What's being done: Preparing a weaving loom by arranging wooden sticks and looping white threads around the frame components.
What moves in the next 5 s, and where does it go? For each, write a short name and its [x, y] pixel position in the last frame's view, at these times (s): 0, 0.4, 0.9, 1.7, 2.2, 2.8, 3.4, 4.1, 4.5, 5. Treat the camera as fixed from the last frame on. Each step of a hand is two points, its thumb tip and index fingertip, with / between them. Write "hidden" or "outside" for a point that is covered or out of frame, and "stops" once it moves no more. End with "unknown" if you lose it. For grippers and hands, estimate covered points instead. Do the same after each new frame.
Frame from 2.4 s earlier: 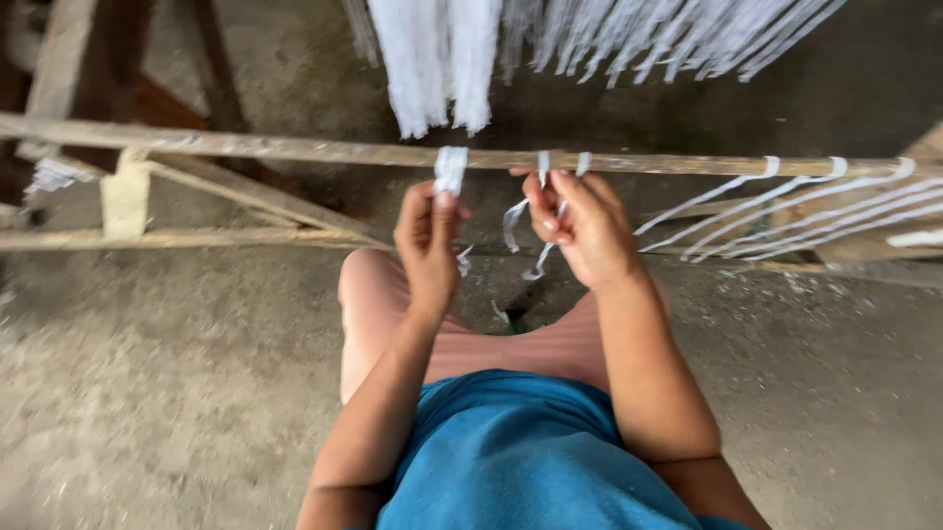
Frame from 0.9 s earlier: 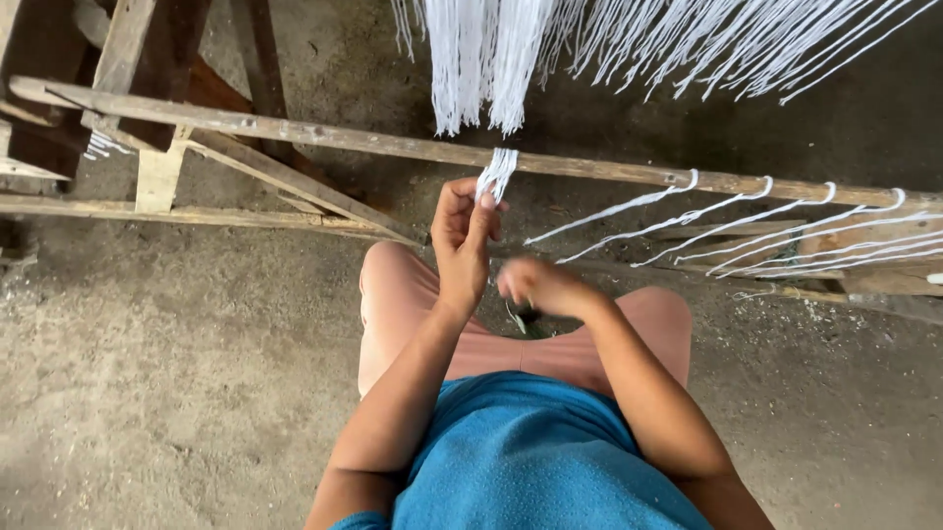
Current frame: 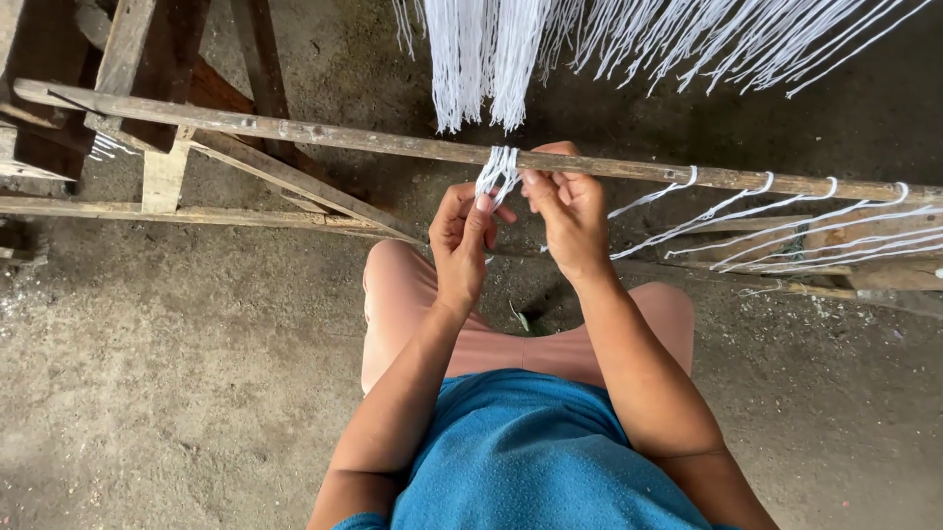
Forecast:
small white thread bundle: [498, 177] [495, 176] [499, 178] [499, 176] [487, 173] [495, 175] [490, 174] [490, 175] [492, 172] [470, 171]
white thread loop: hidden [525, 184] [520, 174] [553, 178] [586, 178] [574, 222] [640, 208] stops
white thread loop: hidden hidden hidden hidden hidden hidden [545, 183] [553, 207] [540, 190] [540, 190]
left hand: [484, 197]/[497, 192] [484, 195]/[496, 193] [490, 204]/[495, 201] [491, 209]/[496, 204] [470, 193]/[483, 189] [466, 206]/[494, 199] [481, 196]/[495, 191] [483, 187]/[496, 187] [478, 193]/[487, 185] [441, 188]/[452, 184]
right hand: [528, 175]/[523, 176] [550, 179]/[552, 171] [498, 203]/[501, 203] [610, 181]/[618, 160] [606, 205]/[588, 217] [501, 291]/[498, 290] [547, 179]/[521, 176] [595, 188]/[530, 216] [506, 308]/[519, 293] [493, 185]/[489, 184]

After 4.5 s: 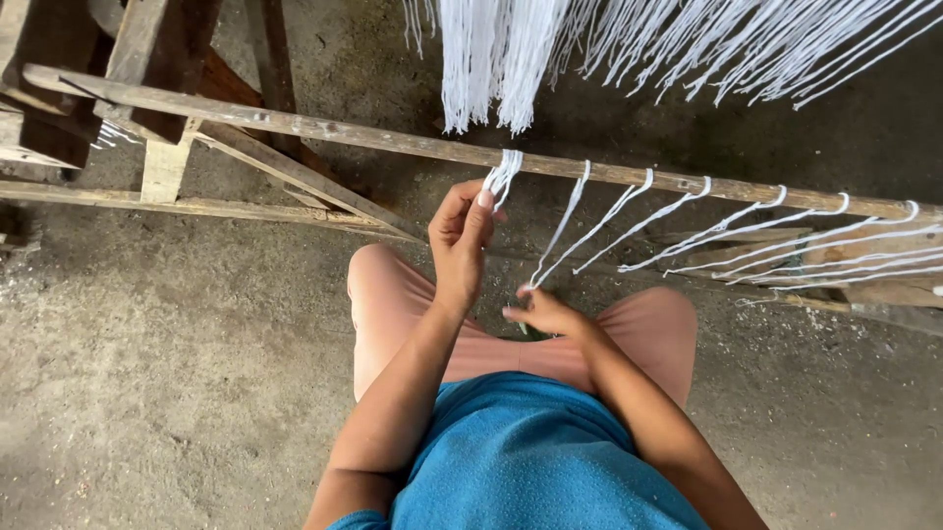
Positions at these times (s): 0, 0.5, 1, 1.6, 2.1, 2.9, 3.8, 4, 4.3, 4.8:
small white thread bundle: [501, 177] [479, 174] [478, 195] [482, 195] [484, 186] [422, 171] [371, 152] [380, 150] stops
white thread loop: hidden hidden hidden hidden hidden [485, 202] [519, 179] [491, 203] [501, 198] [506, 204]
left hand: [486, 197]/[495, 189] [450, 191]/[461, 187] [454, 200]/[452, 189] [521, 204]/[490, 182] [489, 190]/[493, 188] [420, 177]/[427, 176] [363, 151]/[374, 146] [389, 159]/[397, 157] stops
right hand: [506, 311]/[519, 297] [502, 189]/[497, 188] [532, 185]/[512, 176] [481, 187]/[484, 189] [483, 195]/[479, 198] [494, 177]/[494, 171] [477, 167]/[481, 162] [481, 166]/[448, 158] [521, 159]/[467, 169] [462, 225]/[442, 245]

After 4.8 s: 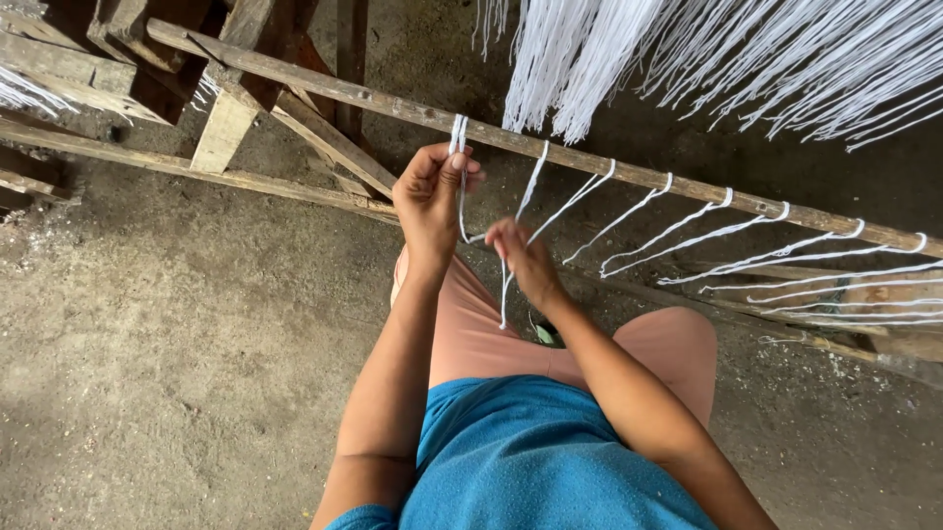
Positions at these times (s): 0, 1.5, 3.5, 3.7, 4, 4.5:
grey-brown wooden stick: [592, 163] [592, 163] [592, 163] [592, 163] [729, 182] [667, 56]
small white thread bundle: [458, 147] [399, 120] hidden hidden hidden hidden
white thread loop: [560, 211] [583, 206] hidden hidden hidden hidden
white thread loop: [523, 203] [537, 172] hidden hidden hidden hidden
left hand: [459, 153]/[468, 152] [387, 135]/[394, 136] [326, 129]/[299, 80] unknown
right hand: [514, 226]/[489, 244] [489, 184]/[467, 186] [576, 347]/[555, 320] outside outside outside

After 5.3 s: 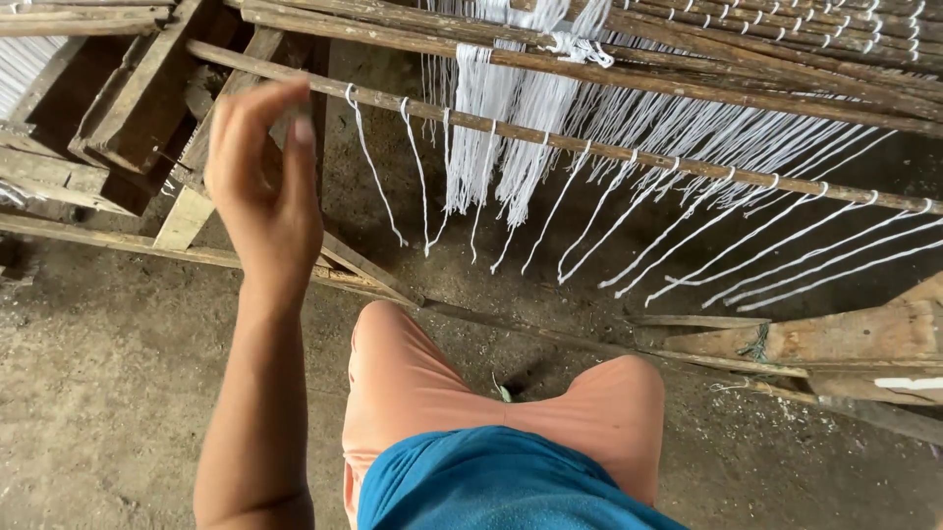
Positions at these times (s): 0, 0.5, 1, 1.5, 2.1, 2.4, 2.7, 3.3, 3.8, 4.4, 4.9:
orange-brown wooden stick: [604, 53] [564, 55] [560, 189] [598, 239] [577, 256] [574, 247] stops
thick white thread bundle: [586, 26] [639, 183] [548, 193] [560, 252] [547, 267] [546, 262] [551, 261] [535, 260] [526, 258] stops
white thread loop: hidden hidden hidden hidden hidden hidden hidden [587, 267] [595, 266] [610, 272] [617, 282]
left hand: [295, 113]/[304, 80] [606, 102]/[645, 63] [516, 193]/[552, 193] [579, 264]/[581, 276] [570, 274]/[569, 273] [559, 274]/[562, 273] [563, 285]/[563, 283] [569, 287]/[560, 274] [583, 289]/[570, 277] [569, 289]/[561, 281] [574, 293]/[572, 281]

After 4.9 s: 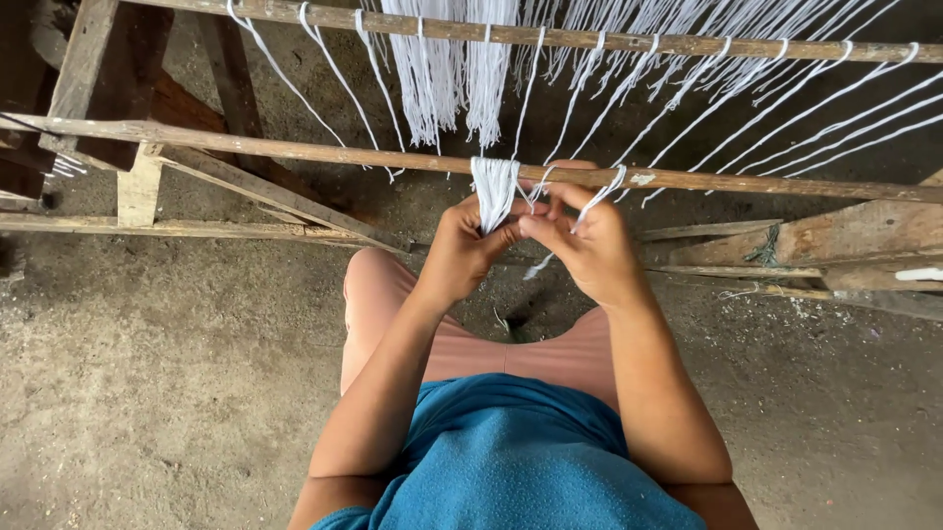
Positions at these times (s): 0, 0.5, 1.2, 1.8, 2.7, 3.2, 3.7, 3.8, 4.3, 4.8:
thick white thread bundle: [494, 188] [477, 183] [422, 180] [395, 178] [450, 170] [444, 170] [449, 167] [450, 168] [411, 170] [414, 172]
white thread loop: [586, 211] [584, 230] [702, 269] [871, 298] [831, 260] stops
white thread loop: [533, 194] [549, 206] [634, 238] [850, 234] [808, 252] stops
white thread loop: hidden hidden hidden hidden hidden [532, 201] [533, 195] [540, 191] [695, 271] [839, 248]
white thread loop: hidden hidden hidden hidden hidden hidden [494, 175] [497, 173] [666, 224] [787, 215]
left hand: [548, 225]/[544, 211] [495, 201]/[499, 207] [438, 195]/[443, 189] [410, 184]/[414, 178] [460, 190]/[466, 194] [454, 192]/[461, 193] [470, 196]/[472, 190] [468, 189]/[474, 184] [435, 174]/[443, 181] [439, 188]/[444, 192]
right hand: [525, 214]/[526, 205] [571, 199]/[542, 167] [703, 201]/[693, 204] outside [475, 191]/[473, 174] [563, 173]/[554, 170] [487, 218]/[492, 168] [499, 196]/[493, 172] [743, 191]/[707, 184] [932, 199]/[880, 202]

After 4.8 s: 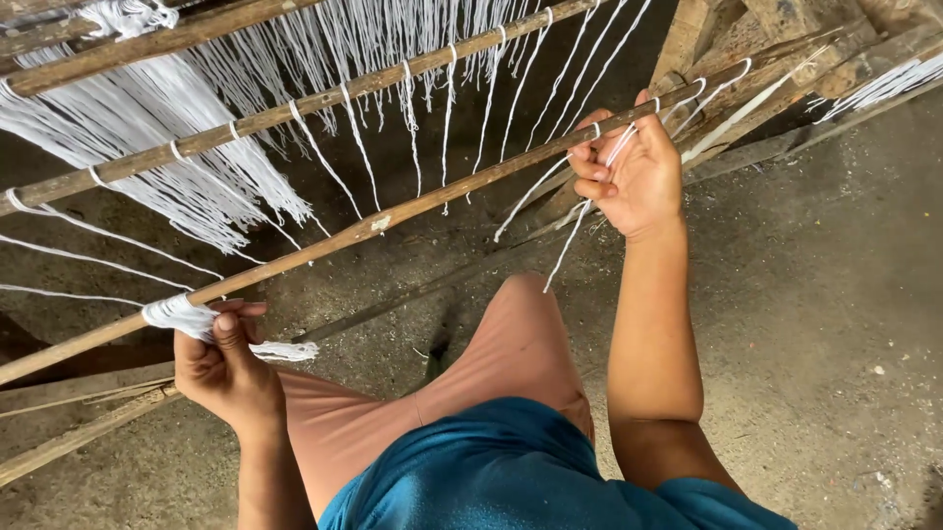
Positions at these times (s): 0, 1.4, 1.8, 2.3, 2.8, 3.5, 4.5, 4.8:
thick white thread bundle: [186, 317] [206, 304] [197, 306] [198, 305] [203, 301] [194, 320] [207, 296] [191, 306]
white thread loop: hidden [275, 300] [278, 312] [285, 318] [300, 312] [502, 235] [492, 213] [492, 213]
white thread loop: hidden hidden hidden [158, 372] [221, 350] [471, 215] [359, 287] [359, 287]
left hand: [224, 317]/[235, 315] [221, 327]/[240, 315] [205, 327]/[226, 313] [209, 326]/[231, 309] [211, 323]/[232, 315] [198, 326]/[221, 324] [211, 326]/[222, 314] [191, 332]/[213, 316]
right hand: [631, 117]/[599, 137] [242, 306]/[232, 282] [253, 281]/[244, 266] [258, 284]/[230, 251] [284, 268]/[249, 232] [535, 160]/[488, 191] [235, 310]/[222, 289] [300, 252]/[288, 243]

